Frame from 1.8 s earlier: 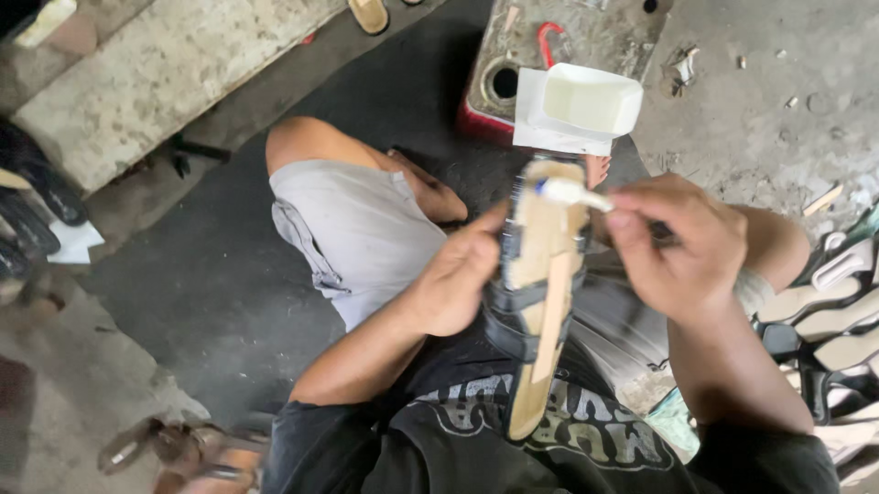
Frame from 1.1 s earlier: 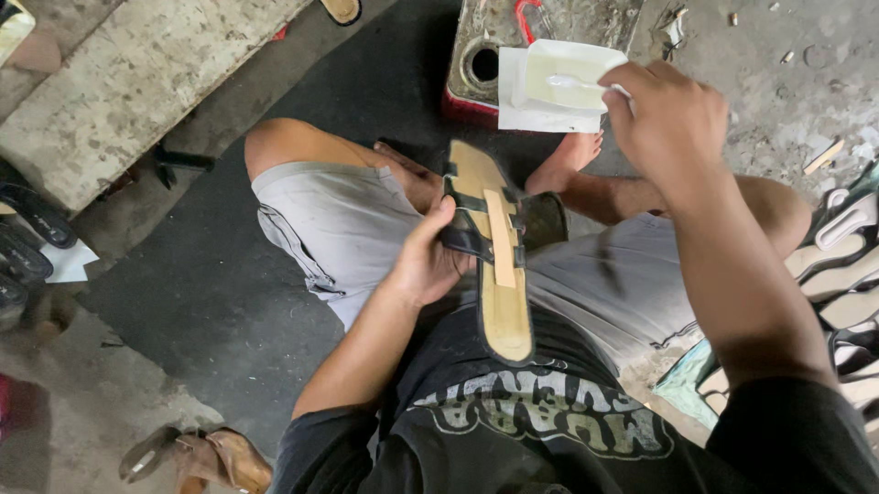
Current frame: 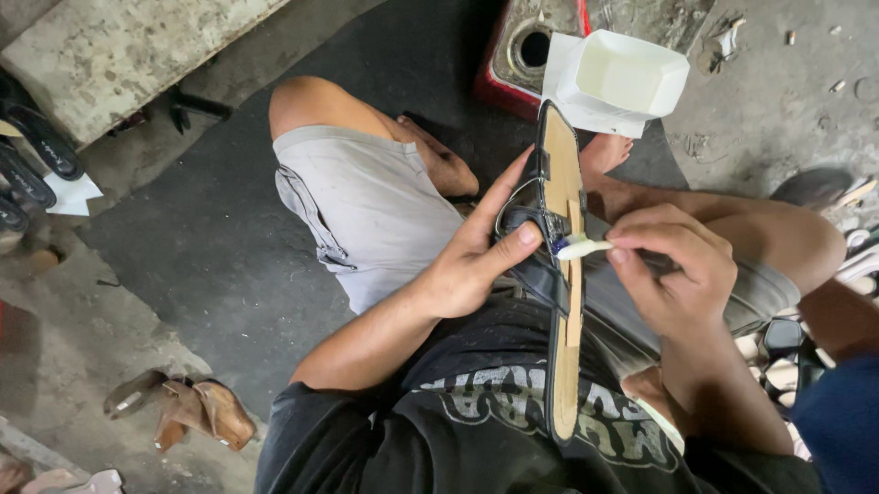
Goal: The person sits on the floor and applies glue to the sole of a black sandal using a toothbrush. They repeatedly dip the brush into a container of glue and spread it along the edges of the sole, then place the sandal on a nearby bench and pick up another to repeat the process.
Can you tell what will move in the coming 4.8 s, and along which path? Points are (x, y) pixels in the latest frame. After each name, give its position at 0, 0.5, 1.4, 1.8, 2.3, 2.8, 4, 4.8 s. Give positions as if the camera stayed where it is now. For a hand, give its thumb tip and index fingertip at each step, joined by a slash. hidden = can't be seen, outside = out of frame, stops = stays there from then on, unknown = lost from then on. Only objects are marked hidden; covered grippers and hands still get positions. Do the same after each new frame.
white and blue toothbrush: (611, 246) (616, 248) (676, 69) (681, 76) (615, 217) (613, 227) (617, 248) (719, 234)
black multi-strap sandal with tan underside: (556, 263) (558, 266) (546, 285) (513, 213) (555, 221) (546, 205) (530, 188) (573, 166)
left hand: (539, 233)/(535, 152) (542, 236)/(537, 152) (492, 318)/(537, 204) (492, 218)/(473, 130) (549, 255)/(523, 136) (547, 244)/(499, 125) (543, 233)/(475, 117) (557, 198)/(556, 134)
right hand: (611, 237)/(619, 230) (626, 243)/(633, 233) (688, 97)/(688, 90) (681, 88)/(689, 81) (616, 220)/(623, 207) (619, 228)/(629, 219) (625, 247)/(632, 237) (657, 200)/(679, 191)

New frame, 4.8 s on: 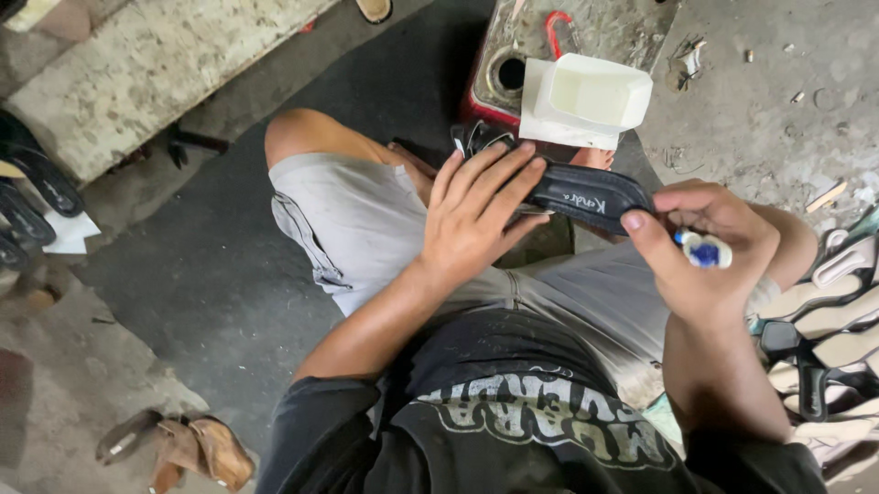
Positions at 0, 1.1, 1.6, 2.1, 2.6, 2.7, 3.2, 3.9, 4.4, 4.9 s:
white and blue toothbrush: (695, 246) (578, 253) (570, 262) (575, 273) (642, 173) (640, 156) (624, 180) (605, 224) (607, 231) (596, 260)
black multi-strap sandal with tan underside: (556, 185) (527, 192) (525, 181) (529, 181) (570, 209) (572, 223) (572, 225) (565, 218) (552, 216) (554, 207)
left hand: (544, 216)/(538, 157) (521, 230)/(504, 229) (533, 219)/(515, 211) (533, 215)/(518, 182) (545, 255)/(555, 184) (544, 262)/(560, 193) (544, 254)/(564, 185) (540, 232)/(554, 163) (529, 222)/(540, 157) (530, 218)/(541, 156)
right hand: (636, 216)/(657, 207) (585, 263)/(581, 248) (576, 268)/(579, 258) (578, 276)/(583, 266) (649, 188)/(660, 174) (647, 173)/(657, 161) (631, 187)/(638, 180) (606, 225)/(619, 216) (614, 227)/(621, 219) (604, 259)/(612, 250)

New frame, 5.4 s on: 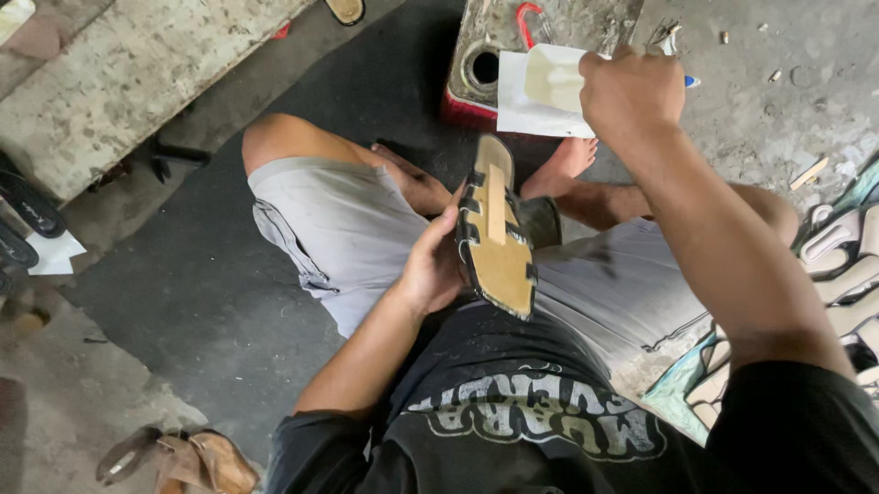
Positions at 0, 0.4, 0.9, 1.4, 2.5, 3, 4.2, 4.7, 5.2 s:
white and blue toothbrush: (632, 80) (604, 187) (563, 259) (574, 251) (665, 66) (532, 31) (570, 116) hidden hidden
black multi-strap sandal with tan underside: (494, 231) (494, 209) (516, 203) (524, 206) (516, 185) (449, 129) (222, 5) outside outside
left hand: (448, 210)/(478, 178) (468, 234)/(461, 163) (504, 252)/(482, 163) (509, 259)/(490, 172) (529, 327)/(526, 262) (413, 219)/(310, 97) outside/(137, 2) (276, 210)/(235, 224) (258, 176)/(236, 192)
right hand: (596, 77)/(600, 73) (614, 192)/(609, 178) (566, 258)/(573, 247) (579, 245)/(586, 236) (577, 159)/(589, 119) (488, 87)/(499, 63) (528, 135)/(540, 131) (605, 114)/(610, 114) (641, 71)/(637, 73)

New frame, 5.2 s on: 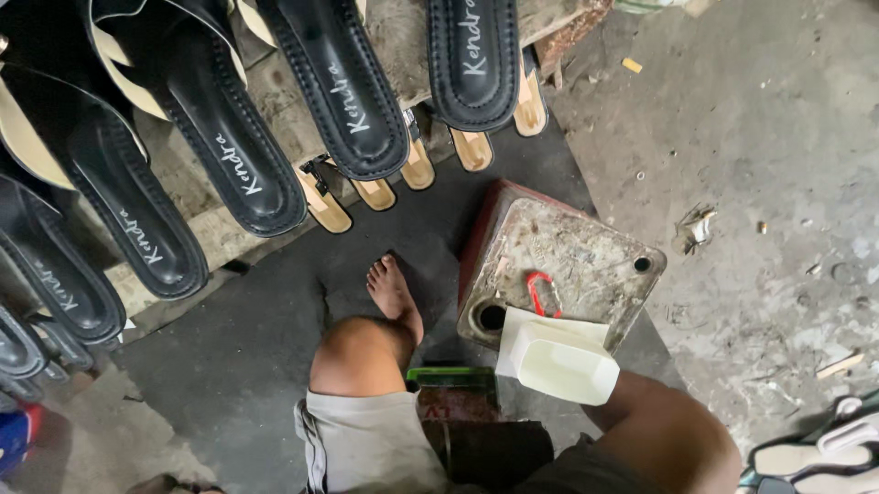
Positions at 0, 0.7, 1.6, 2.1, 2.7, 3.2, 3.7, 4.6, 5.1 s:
white and blue toothbrush: hidden (741, 420) (623, 308) (695, 301) (686, 401) outside (655, 478) (687, 399) (646, 493)
black wide-strap sandal with tan underside: hidden hidden hidden hidden (59, 336) (505, 440) (569, 450) (569, 456) (602, 456)
left hand: (294, 329)/(269, 332) (224, 335)/(215, 326) (466, 254)/(467, 221) (226, 324)/(212, 315) (55, 375)/(74, 369) (470, 464)/(480, 471) outside/(557, 399) (581, 484)/(552, 440) outside
right hand: (667, 355)/(663, 352) (709, 407)/(698, 400) (619, 264)/(609, 292) (668, 286)/(686, 298) (595, 409)/(613, 411) outside outside/(636, 490) (705, 415)/(705, 406) outside

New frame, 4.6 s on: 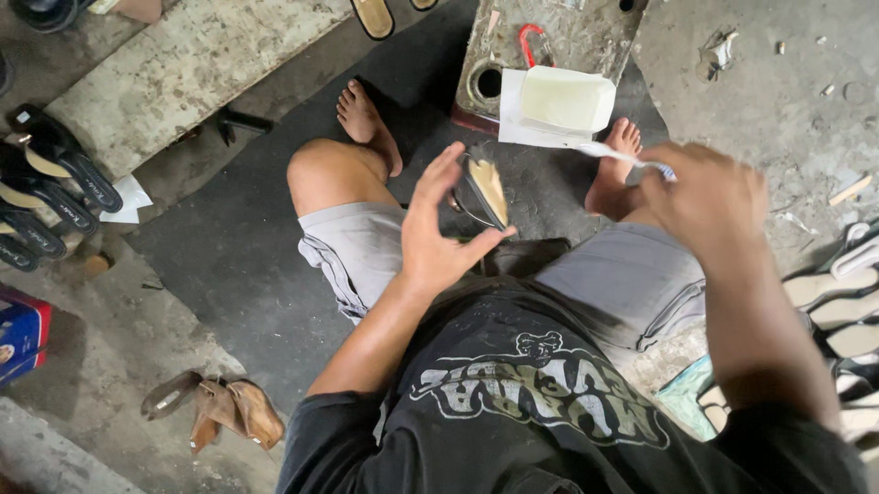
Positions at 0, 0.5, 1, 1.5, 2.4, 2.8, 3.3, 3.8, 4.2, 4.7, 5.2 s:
white and blue toothbrush: (629, 159) (567, 225) (566, 249) (584, 235) (590, 238) (595, 249) (603, 208) (541, 244) (586, 107) (614, 163) (573, 234)
black wide-strap sandal with tan underside: (483, 192) (509, 177) (506, 186) (539, 238) (544, 250) (542, 264) (527, 244) (476, 229) (489, 237) (500, 230) (527, 245)
left hand: (505, 230)/(458, 166) (523, 235)/(513, 231) (523, 241)/(507, 232) (543, 283)/(523, 225) (543, 315)/(519, 193) (533, 319)/(519, 187) (493, 248)/(495, 158) (423, 185)/(469, 147) (445, 202)/(476, 173) (473, 221)/(450, 147) (513, 255)/(488, 156)
right hand: (648, 170)/(648, 162) (580, 237)/(578, 223) (574, 254)/(578, 242) (590, 239)/(594, 227) (598, 236)/(607, 224) (602, 244)/(609, 232) (607, 207)/(612, 198) (560, 245)/(558, 235) (593, 114)/(590, 106) (628, 172)/(624, 158) (582, 233)/(583, 220)

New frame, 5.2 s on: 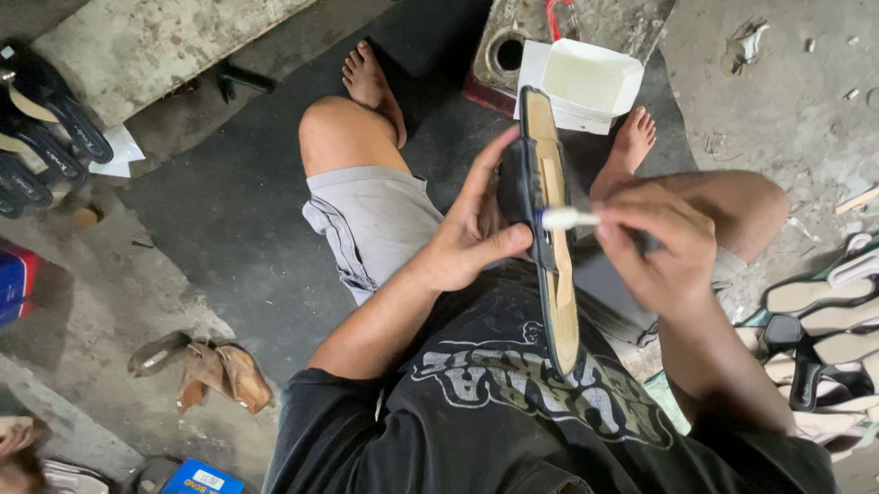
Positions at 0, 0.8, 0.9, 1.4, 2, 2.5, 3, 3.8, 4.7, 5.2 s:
white and blue toothbrush: (593, 220) (600, 207) (597, 225) (609, 243) (607, 243) (609, 257) (637, 305) (622, 77) (570, 250) (575, 259)
black wide-strap sandal with tan underside: (545, 226) (556, 240) (545, 226) (527, 196) (526, 197) (529, 195) (549, 173) (495, 170) (520, 193) (521, 189)
left hand: (530, 235)/(512, 131) (535, 248)/(524, 140) (527, 228)/(506, 125) (523, 210)/(470, 119) (520, 205)/(468, 113) (514, 193)/(468, 103) (504, 162)/(460, 94) (519, 204)/(476, 125) (521, 205)/(502, 197) (531, 201)/(500, 168)
right hand: (602, 219)/(605, 205) (609, 210)/(614, 197) (606, 226)/(609, 213) (624, 246)/(625, 233) (620, 244)/(624, 232) (621, 255)/(626, 243) (591, 248)/(625, 233) (624, 85)/(620, 75) (576, 254)/(580, 242) (577, 262)/(582, 248)

